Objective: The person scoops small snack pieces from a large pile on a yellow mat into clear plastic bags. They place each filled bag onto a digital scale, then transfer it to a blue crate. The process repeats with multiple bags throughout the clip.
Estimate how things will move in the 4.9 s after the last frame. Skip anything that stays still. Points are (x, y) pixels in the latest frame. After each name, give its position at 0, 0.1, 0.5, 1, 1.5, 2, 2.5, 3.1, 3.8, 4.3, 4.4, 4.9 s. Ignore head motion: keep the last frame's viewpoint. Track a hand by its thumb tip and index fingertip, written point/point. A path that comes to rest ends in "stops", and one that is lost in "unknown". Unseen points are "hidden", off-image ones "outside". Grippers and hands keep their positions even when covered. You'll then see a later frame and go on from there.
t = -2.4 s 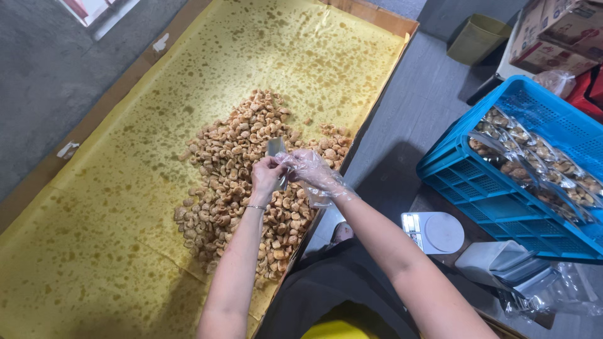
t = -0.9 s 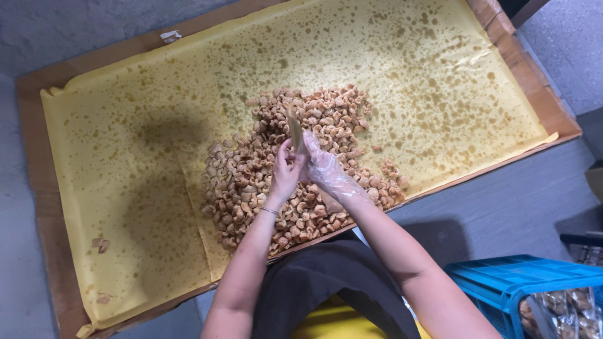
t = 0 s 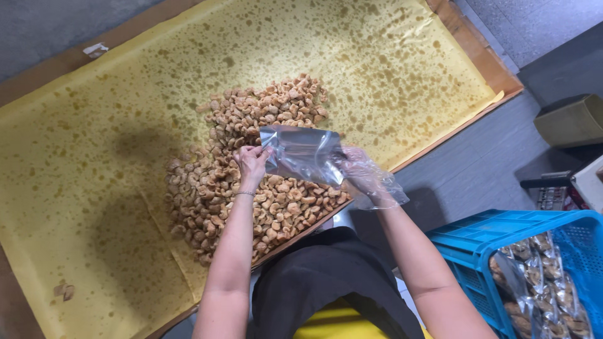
clear and silver plastic pouch: (301, 153) (302, 154) (308, 156) (293, 167) (290, 153) (281, 157) (275, 154) (298, 158) (304, 156) (293, 158) (292, 157) (288, 158)
handful of snack pieces: hidden hidden hidden hidden hidden hidden (299, 185) (308, 154) (301, 156) hidden hidden hidden
left hand: (270, 151)/(266, 150) (272, 150)/(267, 149) (265, 150)/(270, 154) (288, 172)/(291, 166) (274, 158)/(291, 142) (265, 161)/(282, 141) (261, 161)/(277, 138) (295, 174)/(294, 140) (297, 172)/(303, 139) (282, 168)/(290, 139) (282, 166)/(289, 141) (278, 172)/(287, 139)
right hand: (331, 160)/(327, 152) (329, 161)/(328, 155) (348, 157)/(348, 151) (293, 171)/(292, 156) (325, 171)/(351, 151) (300, 199)/(304, 175) (292, 186)/(295, 173) (319, 144)/(331, 131) (334, 135)/(339, 123) (361, 160)/(382, 159) (349, 165)/(368, 173) (329, 147)/(330, 135)

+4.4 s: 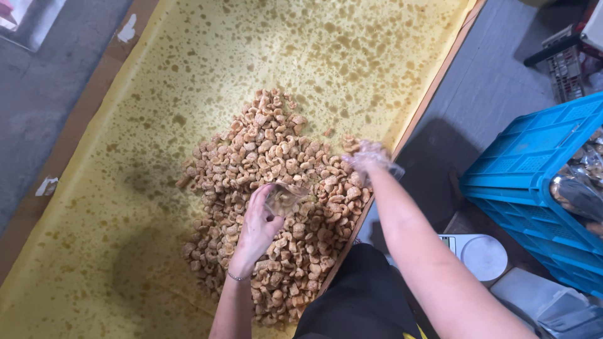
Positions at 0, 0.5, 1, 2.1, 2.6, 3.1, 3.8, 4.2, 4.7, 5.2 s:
clear and silver plastic pouch: (283, 201) (279, 206) (296, 199) (264, 229) (271, 217) (293, 199) (280, 218) (272, 219) (287, 205) (292, 206)
handful of snack pieces: hidden (317, 171) (294, 205) hidden hidden hidden hidden hidden hidden hidden
handful of snack pieces: hidden hidden hidden hidden (324, 198) (297, 209) hidden hidden hidden hidden
handful of snack pieces: hidden hidden hidden hidden hidden hidden hidden (313, 206) (307, 194) (295, 206)
left hand: (278, 216)/(271, 184) (278, 226)/(267, 187) (300, 218)/(279, 188) (256, 247)/(250, 212) (266, 239)/(263, 200) (298, 217)/(280, 182) (274, 231)/(265, 204) (265, 235)/(262, 203) (285, 224)/(273, 189) (287, 220)/(284, 187)
right hand: (343, 160)/(365, 155) (314, 166)/(308, 151) (306, 185)/(306, 164) (328, 192)/(336, 180) (313, 189)/(311, 183) (310, 180)/(296, 166) (319, 198)/(331, 175) (310, 213)/(311, 195) (312, 191)/(306, 164) (291, 183)/(299, 164)

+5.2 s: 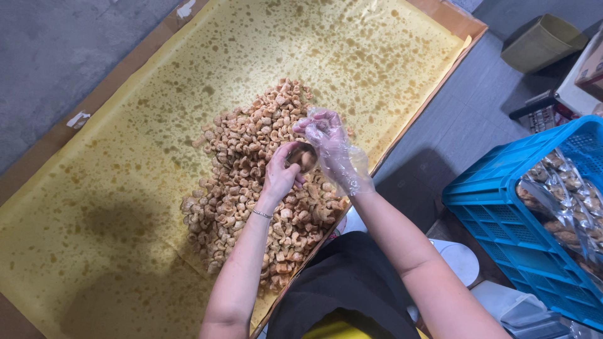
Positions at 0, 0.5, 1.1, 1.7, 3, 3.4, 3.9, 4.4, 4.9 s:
clear and silver plastic pouch: (302, 158) (294, 166) (288, 158) (289, 157) (292, 130) (281, 115) (278, 123) (289, 152) (294, 137)
left hand: (296, 168)/(298, 142) (284, 175)/(287, 150) (277, 174)/(282, 148) (283, 167)/(287, 140) (271, 130)/(266, 109) (268, 100)/(253, 108) (272, 112)/(253, 108) (272, 118)/(255, 118) (276, 103)/(280, 97)
right hand: (309, 127)/(318, 116) (333, 127)/(342, 115) (318, 205)/(316, 193) (310, 157)/(300, 153) (316, 143)/(302, 142) (311, 137)/(296, 134) (306, 148)/(293, 145) (317, 98)/(299, 93) (305, 80)/(301, 85)

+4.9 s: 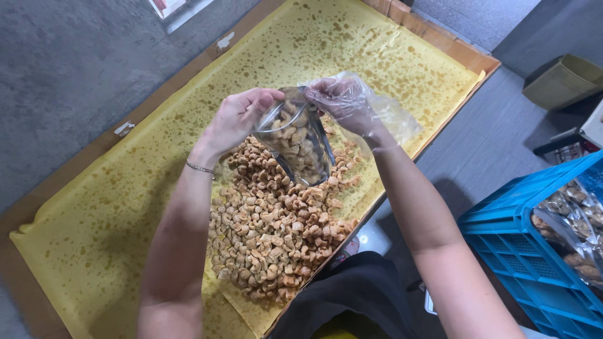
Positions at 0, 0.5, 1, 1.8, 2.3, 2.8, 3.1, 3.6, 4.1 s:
clear and silver plastic pouch: (296, 139) (297, 140) (303, 144) (303, 180) (306, 243) (304, 245) (305, 240) (304, 244) (316, 244)
left hand: (278, 106)/(284, 105) (287, 128)/(291, 114) (290, 123)/(287, 119) (293, 154)/(279, 151) (301, 208)/(293, 205) (284, 214)/(286, 211) (288, 207)/(290, 195) (301, 209)/(297, 210) (286, 208)/(274, 212)
right hand: (307, 94)/(305, 99) (303, 107)/(299, 99) (301, 111)/(296, 106) (306, 143)/(300, 145) (305, 206)/(304, 204) (300, 209)/(297, 207) (312, 201)/(313, 205) (311, 207)/(313, 208) (328, 204)/(332, 207)

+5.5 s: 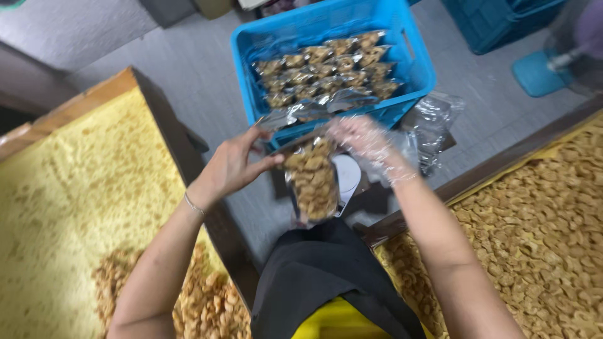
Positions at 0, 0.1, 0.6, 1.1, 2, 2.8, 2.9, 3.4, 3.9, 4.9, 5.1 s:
clear and silver plastic pouch: (311, 175) (331, 135) (384, 65) (372, 85) (368, 86) (359, 83) (359, 83) (359, 83) (359, 83) hidden hidden
clear and silver plastic pouch: hidden hidden hidden hidden hidden (370, 144) (368, 141) (369, 133) (335, 134) outside outside
left hand: (278, 159)/(267, 137) (306, 126)/(315, 92) (367, 65)/(388, 41) (365, 95)/(371, 78) (373, 82)/(376, 68) (383, 143)/(366, 142) (373, 140)/(367, 142) (371, 128)/(371, 130) (332, 131)/(331, 133) outside/(170, 332) outside
right hand: (331, 135)/(331, 137) (363, 99)/(365, 97) (414, 58)/(406, 46) (391, 84)/(385, 80) (376, 94)/(373, 86) (435, 92)/(431, 86) (435, 97)/(433, 90) (408, 107)/(403, 103) (346, 123)/(342, 119) (180, 330)/(185, 328) outside/(182, 336)

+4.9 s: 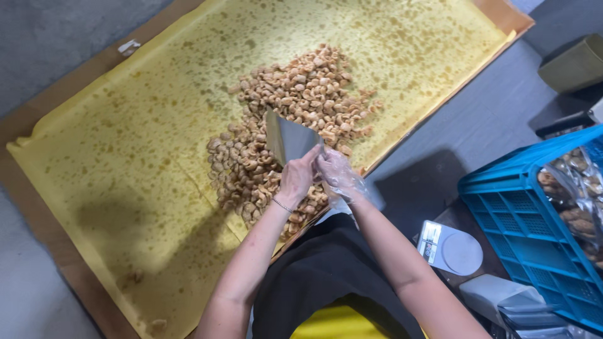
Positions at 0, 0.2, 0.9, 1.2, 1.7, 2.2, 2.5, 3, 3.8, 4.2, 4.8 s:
clear and silver plastic pouch: (290, 140) (290, 151) (304, 118) (308, 119) (295, 130) (305, 122) (306, 116) (282, 107) (283, 112) (283, 115) (313, 102)
handful of snack pieces: hidden hidden hidden hidden hidden hidden hidden hidden hidden (313, 131) (320, 67)
left hand: (309, 161)/(316, 146) (295, 158)/(295, 137) (253, 139)/(246, 136) (266, 138)/(265, 135) (261, 147)/(262, 152) (262, 138)/(267, 140) (276, 125)/(276, 124) (287, 129)/(293, 111) (275, 121)/(270, 106) (277, 125)/(272, 106) (321, 108)/(306, 98)
right hand: (317, 154)/(314, 156) (308, 149)/(307, 155) (320, 115)/(316, 108) (342, 103)/(338, 97) (325, 112)/(321, 114) (338, 104)/(333, 109) (318, 109)/(310, 113) (305, 97)/(291, 100) (316, 117)/(306, 103) (313, 138)/(312, 133) (334, 47)/(321, 52)

